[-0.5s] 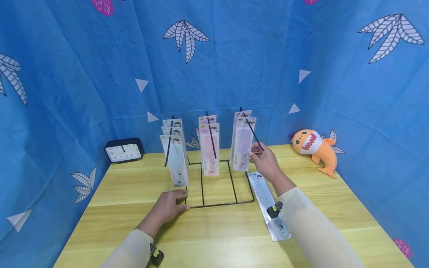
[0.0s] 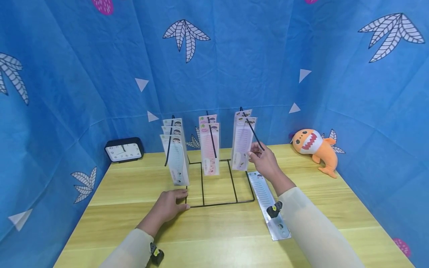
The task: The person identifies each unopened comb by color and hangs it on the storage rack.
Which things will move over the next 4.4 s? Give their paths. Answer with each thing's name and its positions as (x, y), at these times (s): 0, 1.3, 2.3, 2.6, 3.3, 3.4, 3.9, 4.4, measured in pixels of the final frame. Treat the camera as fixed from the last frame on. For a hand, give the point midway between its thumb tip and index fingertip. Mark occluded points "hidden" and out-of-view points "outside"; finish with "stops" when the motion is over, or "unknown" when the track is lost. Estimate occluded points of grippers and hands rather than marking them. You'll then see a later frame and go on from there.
packaged light blue comb: (267, 204) (267, 204) (273, 203) (277, 201) (295, 168) (300, 163) (285, 171) (222, 194)
right hand: (250, 150) (272, 207) (282, 209) (285, 208) (301, 180) (304, 176) (287, 187) (237, 204)

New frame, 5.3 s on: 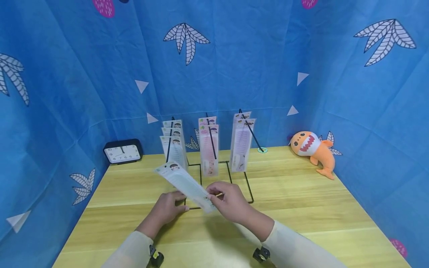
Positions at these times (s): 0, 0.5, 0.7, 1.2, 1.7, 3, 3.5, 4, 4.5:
packaged light blue comb: (188, 187) (189, 180) (186, 176) (182, 172) (180, 171) stops
right hand: (208, 194) (207, 189) (203, 185) (198, 182) (195, 181) (190, 181) (191, 182) (201, 191) (215, 194)

